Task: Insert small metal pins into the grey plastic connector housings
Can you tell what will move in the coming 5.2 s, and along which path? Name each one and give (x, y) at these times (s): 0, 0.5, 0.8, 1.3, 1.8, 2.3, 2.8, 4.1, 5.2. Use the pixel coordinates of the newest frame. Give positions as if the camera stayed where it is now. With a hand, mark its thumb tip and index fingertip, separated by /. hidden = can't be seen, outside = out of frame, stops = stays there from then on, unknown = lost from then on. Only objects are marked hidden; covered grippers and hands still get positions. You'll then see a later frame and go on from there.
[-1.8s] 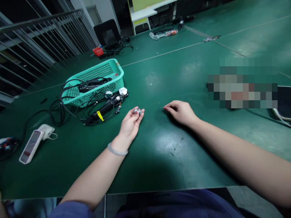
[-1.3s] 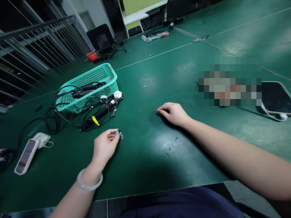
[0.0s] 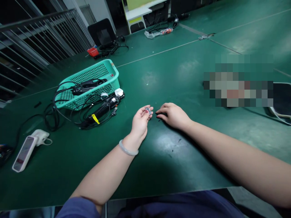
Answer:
grey plastic connector housing: (149, 112) (153, 112) stops
left hand: (149, 110)/(150, 107) (154, 111)/(153, 109) (154, 111)/(154, 107) (157, 115)/(154, 107) (160, 117)/(156, 107) (158, 116)/(157, 108) (158, 116)/(156, 106) (159, 115)/(157, 108) (157, 114)/(157, 110)
right hand: (158, 115)/(156, 114) (158, 109)/(159, 110) (158, 108)/(159, 107) (158, 109)/(158, 110) (159, 111)/(159, 110) (160, 112)/(157, 111) stops

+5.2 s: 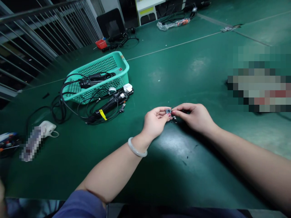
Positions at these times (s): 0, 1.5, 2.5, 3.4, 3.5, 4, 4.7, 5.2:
left hand: (171, 113)/(170, 109) (174, 115)/(167, 108) (168, 110)/(166, 104) (171, 115)/(175, 109) (169, 113)/(172, 107) (167, 111)/(161, 108) (175, 115)/(165, 112) (175, 116)/(166, 113)
right hand: (173, 111)/(172, 112) (175, 112)/(170, 110) (173, 114)/(174, 118) (177, 110)/(174, 114) (179, 108)/(174, 111) (174, 117)/(173, 119) (175, 113)/(176, 116) (174, 115)/(174, 116)

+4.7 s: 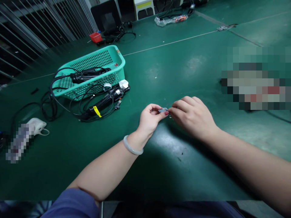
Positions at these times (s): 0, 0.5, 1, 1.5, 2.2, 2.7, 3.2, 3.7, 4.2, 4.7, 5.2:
grey plastic connector housing: (163, 110) (163, 111) (162, 110) (159, 106) (160, 107) (160, 108) (160, 108) (161, 108) (161, 108) (164, 110) (164, 109)
small flat silver metal pin: (170, 116) (170, 116) (170, 116) (170, 116) (166, 115) (167, 112) (168, 113) (170, 115) (170, 113) (168, 110) (167, 109)
left hand: (171, 112)/(161, 109) (171, 113)/(162, 110) (169, 111)/(162, 108) (161, 108)/(156, 104) (163, 109)/(160, 103) (164, 111)/(160, 103) (164, 111)/(161, 104) (165, 111)/(161, 103) (165, 111)/(161, 103) (170, 113)/(166, 105) (168, 113)/(165, 105)

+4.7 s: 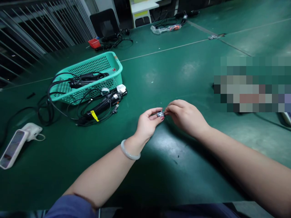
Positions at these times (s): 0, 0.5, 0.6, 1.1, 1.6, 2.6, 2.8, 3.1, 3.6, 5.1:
grey plastic connector housing: (160, 114) (160, 113) (158, 113) (129, 123) (138, 122) (159, 111) (159, 111) (158, 110) (162, 112) (101, 137)
small flat silver metal pin: (164, 114) (162, 113) (161, 116) (156, 129) (155, 130) (167, 119) (167, 117) (167, 114) (169, 109) hidden
left hand: (165, 117)/(162, 109) (164, 117)/(161, 109) (162, 115)/(159, 108) (129, 124)/(128, 117) (138, 123)/(138, 116) (160, 112)/(160, 106) (159, 113)/(160, 106) (159, 112)/(159, 106) (162, 113)/(160, 108) (105, 136)/(103, 133)
right hand: (167, 111)/(165, 114) (167, 111)/(165, 113) (168, 110)/(165, 112) (167, 112)/(165, 114) (159, 125)/(159, 128) (169, 116)/(169, 120) (170, 115)/(167, 118) (171, 114)/(168, 114) (174, 108)/(171, 111) (167, 113)/(163, 114)

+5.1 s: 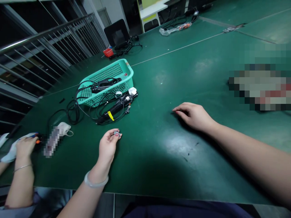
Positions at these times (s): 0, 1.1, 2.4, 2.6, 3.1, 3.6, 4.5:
grey plastic connector housing: (117, 133) (120, 131) (164, 110) (167, 111) (170, 112) stops
left hand: (120, 133)/(118, 130) (121, 131)/(124, 125) (163, 109)/(165, 104) (169, 112)/(170, 106) (174, 114)/(174, 106) (176, 116)/(174, 106) (177, 116)/(176, 106)
right hand: (177, 111)/(173, 113) (175, 112)/(170, 112) (175, 115)/(173, 117) (176, 113)/(174, 113) (178, 113)/(172, 112) (177, 110)/(177, 108) (175, 111)/(175, 113)

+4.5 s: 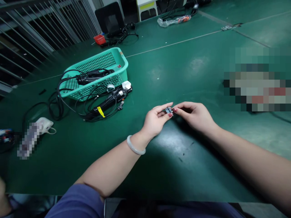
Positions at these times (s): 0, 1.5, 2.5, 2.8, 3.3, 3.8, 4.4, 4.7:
grey plastic connector housing: (169, 110) (169, 111) (155, 105) (157, 103) (164, 107) (168, 111) (159, 104) (160, 105)
left hand: (174, 114)/(174, 104) (178, 117)/(169, 109) (158, 106)/(154, 101) (159, 104)/(158, 100) (168, 110)/(165, 103) (175, 116)/(167, 109) (163, 105)/(159, 102) (162, 107)/(160, 103)
right hand: (172, 109)/(172, 111) (171, 109)/(170, 112) (171, 116)/(168, 116) (173, 114)/(170, 116) (174, 108)/(172, 108) (174, 109)/(170, 105) (174, 111)/(168, 106) (173, 115)/(167, 102)

